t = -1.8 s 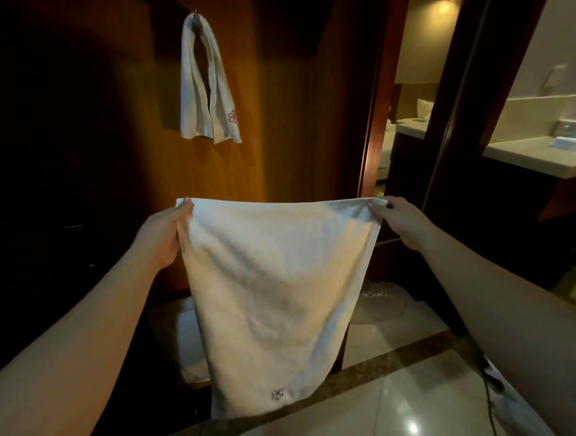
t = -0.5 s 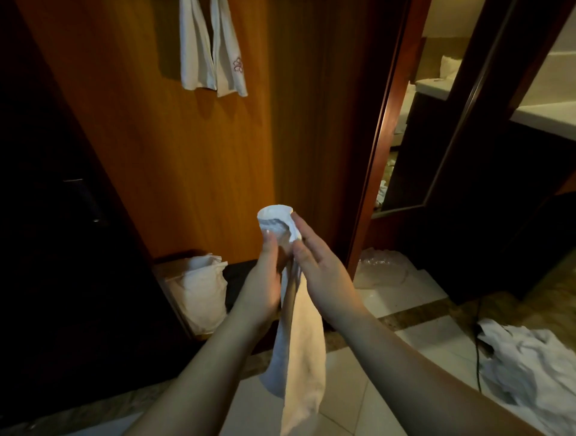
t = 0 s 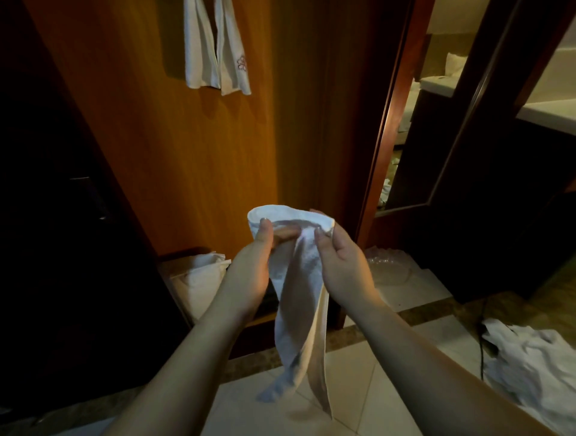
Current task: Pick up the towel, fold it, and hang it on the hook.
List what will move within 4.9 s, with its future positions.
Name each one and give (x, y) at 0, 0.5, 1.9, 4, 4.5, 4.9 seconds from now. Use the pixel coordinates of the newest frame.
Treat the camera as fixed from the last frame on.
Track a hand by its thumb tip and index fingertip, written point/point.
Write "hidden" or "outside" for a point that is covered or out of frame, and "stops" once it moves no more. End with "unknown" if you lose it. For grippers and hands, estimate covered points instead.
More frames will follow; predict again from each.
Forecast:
white towel with purple flower: (299, 306) (327, 298) (310, 288) hidden hidden hidden
left hand: (268, 222)/(302, 229) (256, 246)/(251, 240) (256, 187)/(277, 192) unknown
right hand: (314, 227)/(303, 213) (355, 213)/(338, 221) (394, 164)/(364, 170) unknown

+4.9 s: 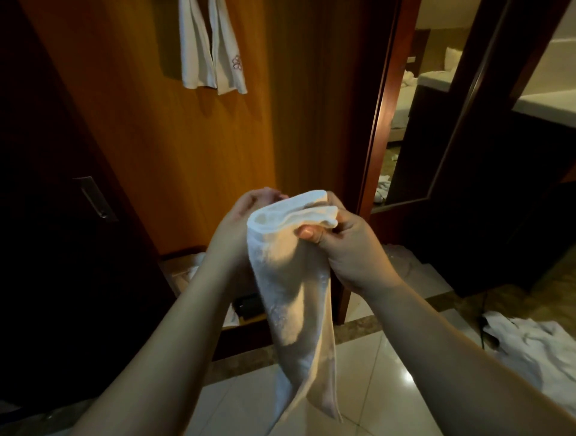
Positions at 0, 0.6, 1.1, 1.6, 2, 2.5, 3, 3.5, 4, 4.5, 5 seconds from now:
white towel with purple flower: hidden (327, 290) (311, 270) (285, 265) (285, 257) (291, 251) (287, 252) (286, 254) (318, 238) (309, 198) (301, 201)

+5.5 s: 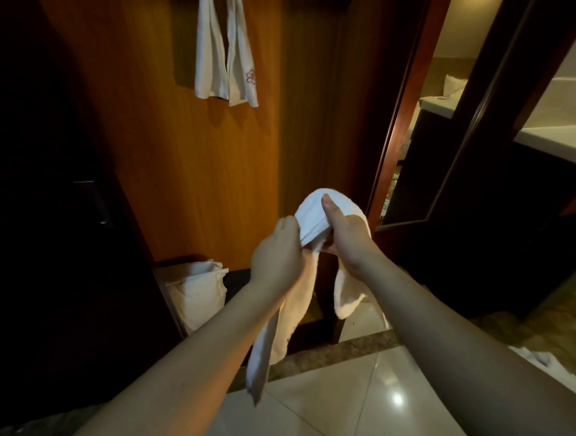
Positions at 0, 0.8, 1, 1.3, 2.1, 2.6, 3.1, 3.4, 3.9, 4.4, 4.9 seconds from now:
white towel with purple flower: (315, 225) (342, 208) (343, 203) (341, 189) (305, 195) (307, 212) (316, 214) (319, 185) (271, 133) (261, 71) (236, 19)
left hand: (304, 242)/(297, 232) (267, 268)/(267, 265) (258, 264)/(256, 260) (241, 268)/(236, 260) (169, 228)/(180, 216) (172, 236)/(183, 224) (200, 260)/(199, 268) (239, 308)/(238, 289) (261, 201)/(298, 203) (224, 102)/(241, 128) (182, 16)/(193, 26)
right hand: (321, 194)/(313, 221) (362, 172)/(381, 183) (367, 168)/(370, 173) (384, 145)/(387, 151) (373, 163)/(371, 164) (379, 184)/(375, 184) (384, 181)/(373, 183) (364, 153)/(350, 158) (279, 79)/(271, 111) (280, 15)/(282, 54) (295, 5)/(291, 42)

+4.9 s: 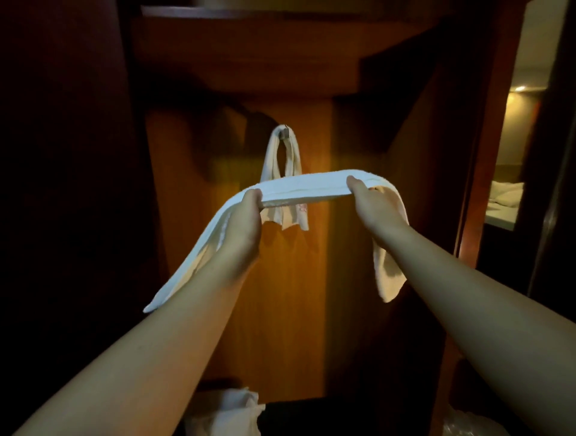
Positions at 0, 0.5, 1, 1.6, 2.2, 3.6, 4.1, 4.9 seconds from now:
white towel with purple flower: (301, 187) (293, 104) (286, 124) (282, 128) (272, 162) hidden hidden hidden
left hand: (258, 189)/(265, 193) (259, 86)/(268, 107) (257, 109)/(273, 130) (260, 132)/(267, 145) (270, 182)/(286, 194) outside outside outside
right hand: (354, 175)/(350, 201) (333, 92)/(334, 106) (317, 114)/(318, 129) (314, 128)/(312, 138) (285, 195)/(279, 198) outside outside outside

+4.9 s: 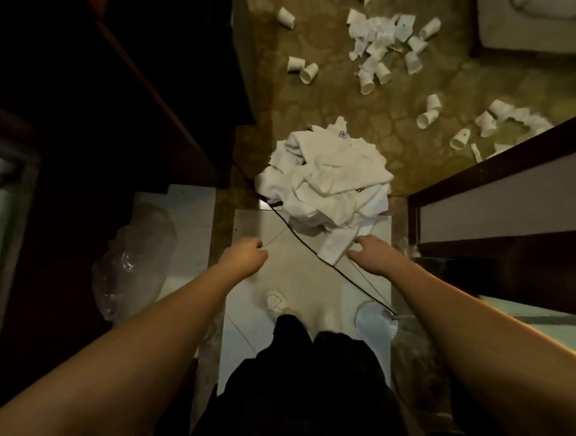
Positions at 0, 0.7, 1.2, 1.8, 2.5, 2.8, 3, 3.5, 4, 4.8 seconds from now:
white towel with dark flower: (333, 166) (333, 166) (337, 169) (330, 172) (309, 163) (295, 123) (281, 115) (229, 275) outside hidden
left hand: (263, 250)/(260, 254) (300, 186)/(297, 184) (302, 193)/(307, 188) (307, 194)/(306, 193) (299, 121)/(286, 119) (218, 114)/(206, 114) (122, 147)/(112, 133) outside unknown
right hand: (347, 251)/(356, 239) (327, 201)/(332, 196) (321, 203)/(321, 200) (320, 201)/(323, 199) (324, 108)/(334, 105) (301, 34)/(322, 29) (280, 22)/(317, 9) (384, 220)/(420, 258) unknown

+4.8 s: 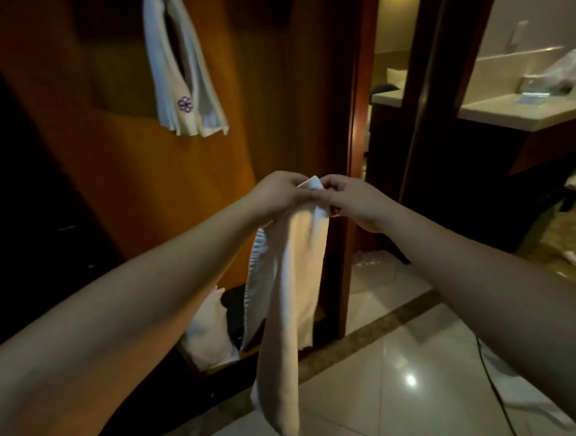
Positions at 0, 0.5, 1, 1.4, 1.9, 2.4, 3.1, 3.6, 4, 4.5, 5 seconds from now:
white towel with dark flower: (286, 288) (237, 308) (259, 274) (253, 280) (252, 357) (257, 400) (254, 384) (253, 373) (285, 340) (274, 314) (280, 306)
left hand: (330, 190)/(320, 192) (195, 282)/(182, 280) (143, 263)/(137, 272) (117, 232)/(132, 234) (196, 280)/(206, 284) (236, 293)/(251, 297) (220, 285)/(262, 283) (216, 274)/(241, 275) (234, 312)/(228, 298) (206, 260)/(198, 236) (200, 243)/(191, 245)
right hand: (310, 192)/(308, 191) (270, 165)/(273, 174) (328, 155)/(326, 161) (343, 181)/(345, 184) (299, 272)/(297, 277) (254, 295)/(238, 310) (250, 296)/(246, 280) (262, 282)/(249, 272) (288, 248)/(274, 246) (328, 222)/(318, 224) (324, 195)/(312, 196)

